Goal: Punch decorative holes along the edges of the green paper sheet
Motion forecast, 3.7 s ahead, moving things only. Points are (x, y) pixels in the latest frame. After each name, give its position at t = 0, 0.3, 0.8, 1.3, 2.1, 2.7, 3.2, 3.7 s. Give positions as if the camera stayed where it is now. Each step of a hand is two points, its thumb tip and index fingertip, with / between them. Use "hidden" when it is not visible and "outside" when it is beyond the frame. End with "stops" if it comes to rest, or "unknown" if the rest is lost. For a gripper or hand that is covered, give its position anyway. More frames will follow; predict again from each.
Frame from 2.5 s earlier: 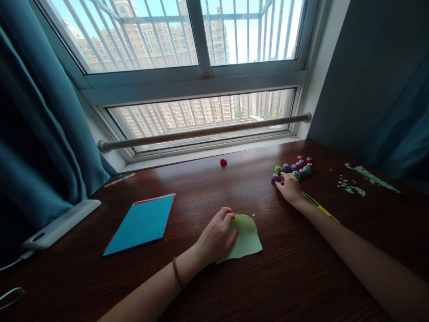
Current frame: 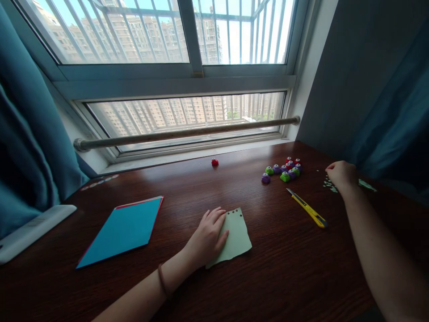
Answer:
red craft punch: (214, 163) (214, 163) (214, 163) (214, 163) (248, 213) (246, 216) stops
right hand: (327, 171)/(326, 171) (317, 160)/(318, 162) (221, 171)/(222, 164) (216, 166)/(213, 162) (248, 217)/(246, 210) (248, 219)/(245, 215) (246, 221)/(243, 216) (245, 222)/(244, 213)

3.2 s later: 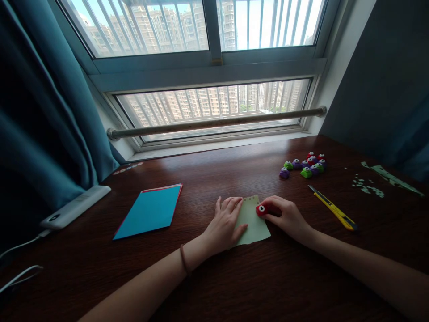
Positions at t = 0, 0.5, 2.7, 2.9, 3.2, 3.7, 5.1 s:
red craft punch: (261, 210) (262, 210) (262, 214) (263, 212) (265, 213) (284, 179) (302, 179)
left hand: (247, 224)/(246, 202) (247, 225)/(249, 203) (265, 177)/(268, 175) (250, 196)/(254, 185) (247, 220)/(252, 205) (247, 221)/(253, 207) (239, 207)/(242, 212)

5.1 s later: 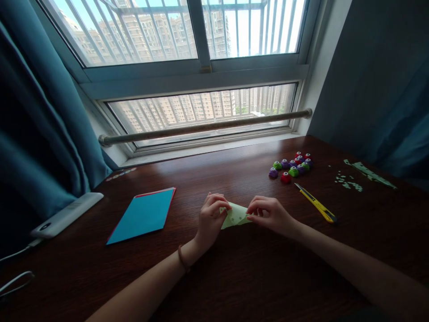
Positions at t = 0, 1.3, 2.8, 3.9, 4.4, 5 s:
light green paper sheet: (235, 216) (233, 213) (233, 219) (235, 219) (237, 224) (237, 225)
left hand: (227, 207)/(231, 211) (249, 220)/(247, 227) (247, 224)/(254, 231) (245, 222)/(250, 229) (243, 220)/(246, 231) (258, 257)/(263, 253)
right hand: (248, 219)/(248, 217) (248, 214)/(250, 215) (245, 225)/(247, 226) (250, 216)/(248, 218) (260, 195)/(261, 190) unknown

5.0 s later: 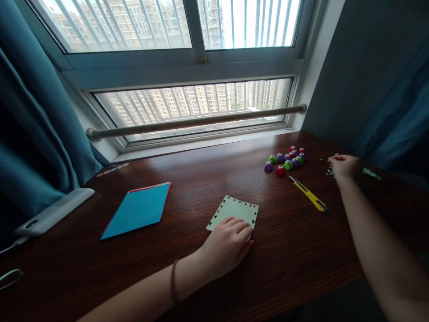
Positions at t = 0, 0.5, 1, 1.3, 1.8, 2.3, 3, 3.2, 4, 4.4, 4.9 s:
light green paper sheet: (234, 215) (240, 217) (239, 211) (237, 206) (241, 203) (243, 200) (290, 189) (297, 188) stops
yellow utility knife: (310, 195) (310, 195) (310, 195) (310, 195) (310, 195) (310, 195) (317, 178) (324, 176) (335, 184) stops
stack of colored paper with blue top sheet: (139, 209) (139, 209) (139, 209) (139, 209) (139, 209) (139, 209) (139, 209) (139, 209) (139, 209) (143, 211) (170, 216)
bunch of colorful craft punches: (290, 158) (290, 158) (290, 158) (290, 158) (290, 158) (297, 152) (293, 157) stops
left hand: (254, 244)/(259, 240) (254, 249)/(256, 219) (255, 248)/(256, 219) (254, 246)/(252, 211) (250, 232)/(245, 211) (250, 232)/(247, 208) (303, 215)/(296, 198) (314, 217)/(304, 196) (145, 192)/(138, 184) (133, 197)/(121, 199) (151, 193)/(149, 189)

